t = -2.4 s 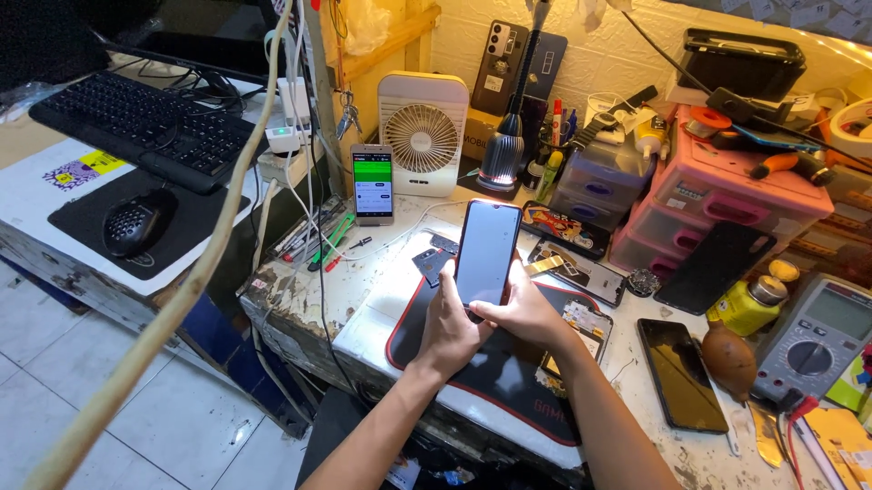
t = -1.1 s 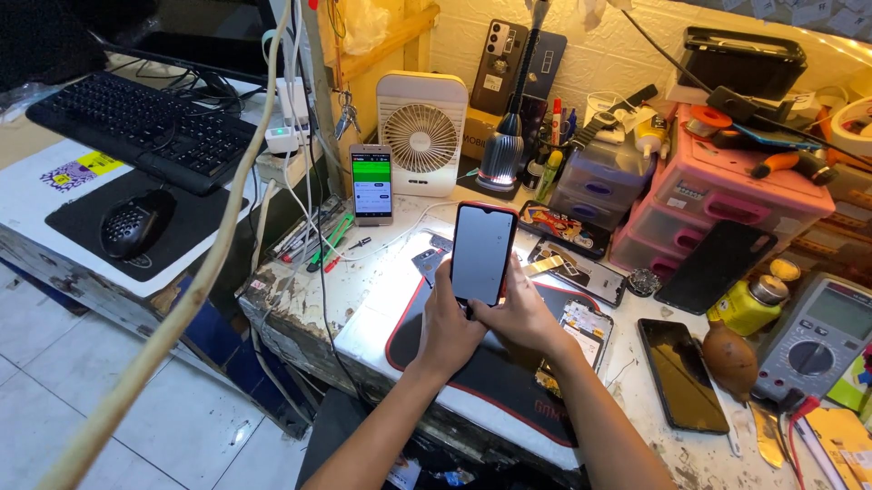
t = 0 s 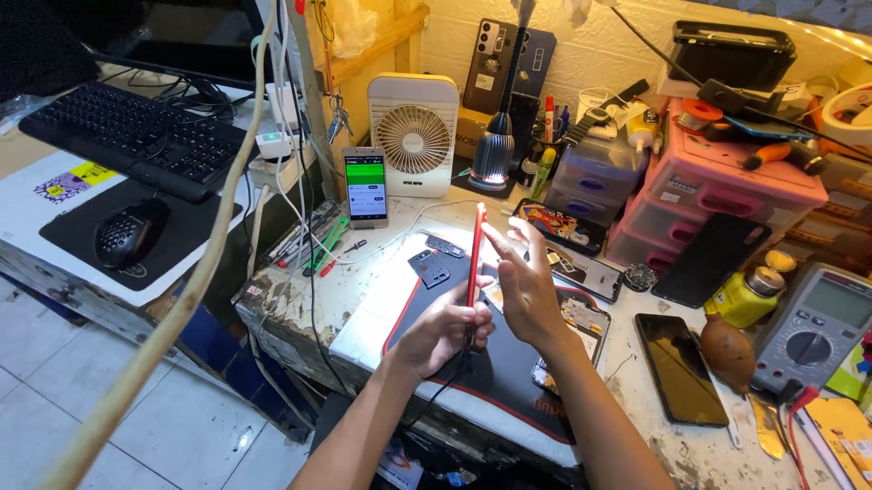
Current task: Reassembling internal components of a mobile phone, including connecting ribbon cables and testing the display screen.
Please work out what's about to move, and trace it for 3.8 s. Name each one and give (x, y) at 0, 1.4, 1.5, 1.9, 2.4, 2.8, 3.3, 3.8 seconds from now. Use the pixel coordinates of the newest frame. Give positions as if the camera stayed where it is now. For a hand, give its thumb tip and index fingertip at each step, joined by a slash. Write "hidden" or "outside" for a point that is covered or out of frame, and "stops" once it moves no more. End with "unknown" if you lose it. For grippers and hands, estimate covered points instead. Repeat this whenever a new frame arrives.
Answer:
black charging cable: (456, 367) (453, 372) (454, 372) (453, 373) (440, 387) stops
left hand: (475, 313)/(492, 282) (500, 313)/(450, 260) (500, 313)/(450, 259) (498, 312)/(449, 259) (497, 313)/(451, 260) (497, 312)/(451, 258) (499, 315)/(453, 261) (501, 310)/(444, 263)
right hand: (505, 262)/(487, 227) (483, 292)/(479, 251) (483, 295)/(480, 250) (483, 301)/(482, 248) (485, 294)/(483, 245) (482, 286)/(481, 243) (482, 276)/(482, 241) (481, 286)/(467, 251)

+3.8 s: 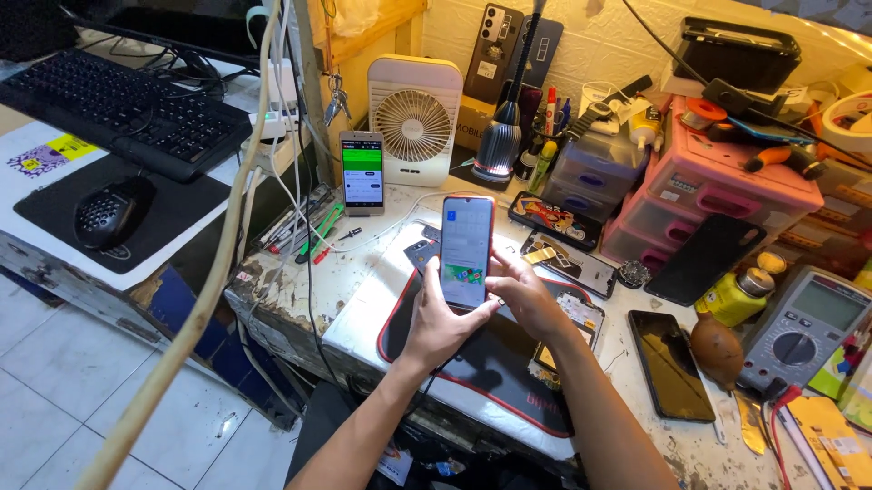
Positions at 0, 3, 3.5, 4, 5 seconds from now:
red-cased smartphone: (466, 252) (416, 315) stops
small circuit board with ribbon cable: (537, 256) (487, 286) (487, 287) (486, 284) (498, 268)
black charging cable: (431, 381) (334, 318) stops
right hand: (480, 280)/(467, 244) (491, 265)/(480, 273) (492, 263)/(480, 271) (488, 266)/(478, 271) (547, 121)/(555, 108)

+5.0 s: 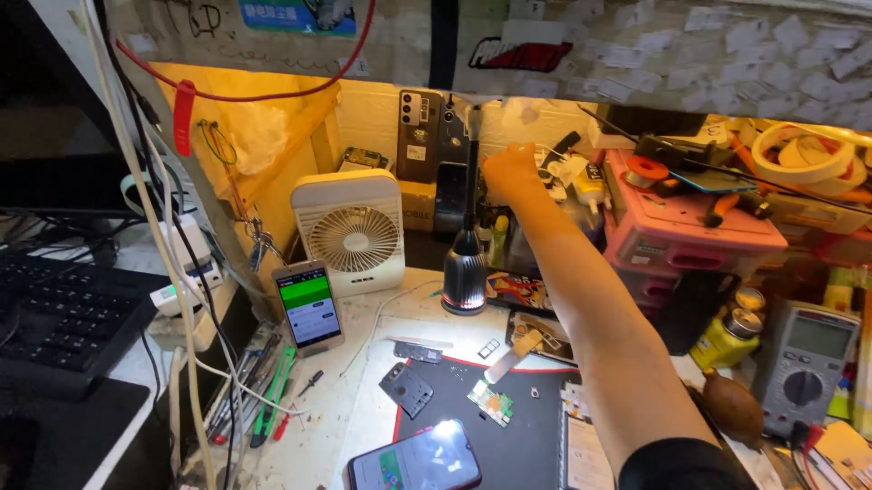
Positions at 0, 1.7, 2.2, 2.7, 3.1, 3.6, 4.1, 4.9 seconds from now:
teal-handled precision tool: hidden hidden hidden (560, 238) (554, 451) outside outside hidden
right hand: (495, 191)/(499, 177) (499, 168)/(501, 158) (495, 174)/(502, 166) (603, 224)/(613, 258) (578, 458)/(568, 489) (551, 480)/outside (549, 474)/outside (505, 162)/(506, 156)

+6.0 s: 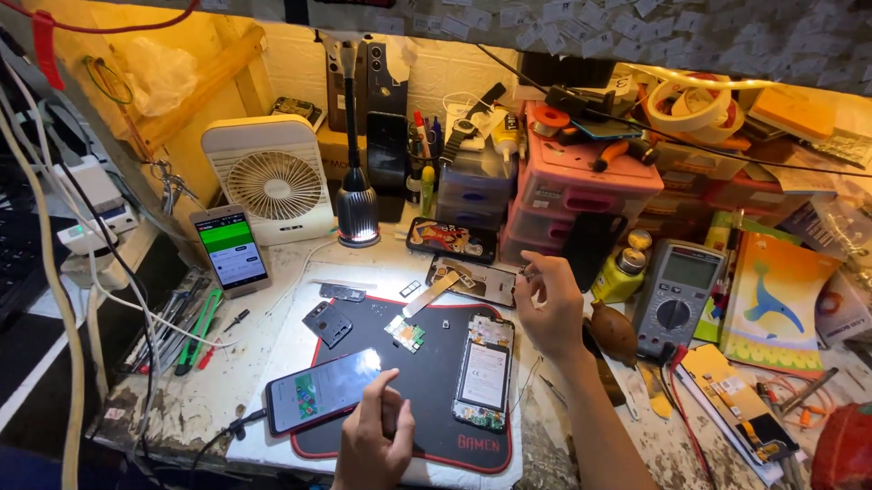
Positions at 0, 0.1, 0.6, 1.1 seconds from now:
right hand: (520, 279)/(520, 263) (520, 281)/(524, 278) (520, 280)/(527, 281) (522, 284)/(529, 302)

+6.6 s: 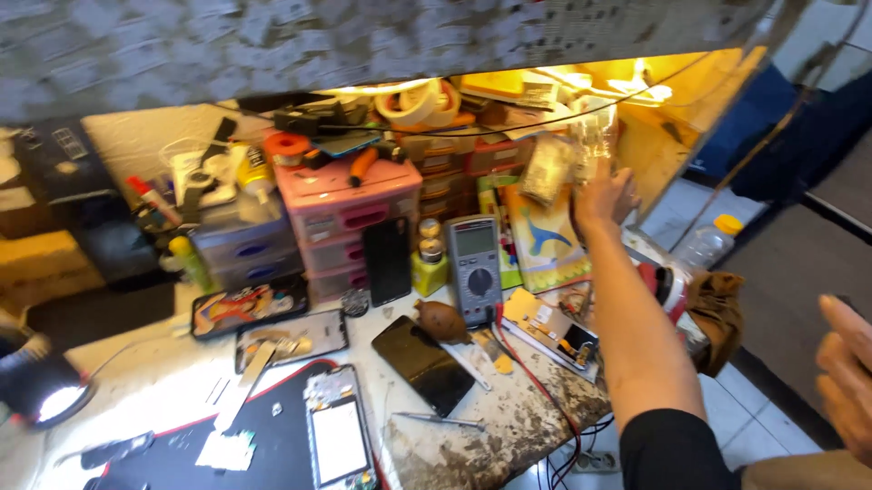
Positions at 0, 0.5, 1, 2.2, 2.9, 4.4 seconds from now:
right hand: (582, 186)/(604, 163) (580, 200)/(589, 190) (613, 179)/(612, 169) (294, 358)/(277, 385) (300, 349)/(284, 341) (353, 294)/(334, 283)

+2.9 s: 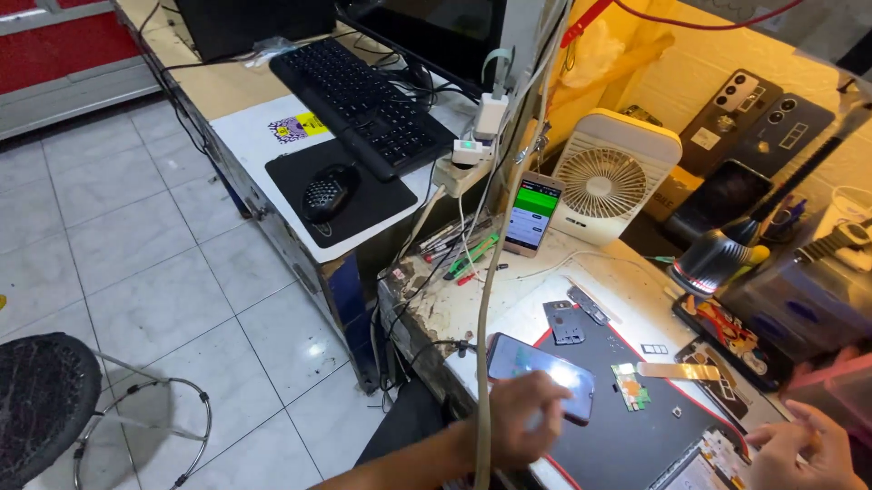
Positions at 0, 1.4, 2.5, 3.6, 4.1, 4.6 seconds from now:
thin metal pick: hidden hidden (743, 401) (734, 391) (732, 390) (648, 348)
small metal tweezers: hidden (429, 223) (435, 249) (454, 251) (426, 267) (629, 380)
left hand: (551, 398)/(564, 392) (416, 225)/(405, 229) (412, 268)/(414, 270) (443, 245)/(441, 246) (435, 284)/(428, 293) (629, 376)/(617, 388)
right hand: (798, 430)/(784, 406) (781, 423)/(770, 392) (770, 413)/(753, 397) (770, 414)/(743, 390) (760, 415)/(735, 393) (653, 357)/(630, 359)

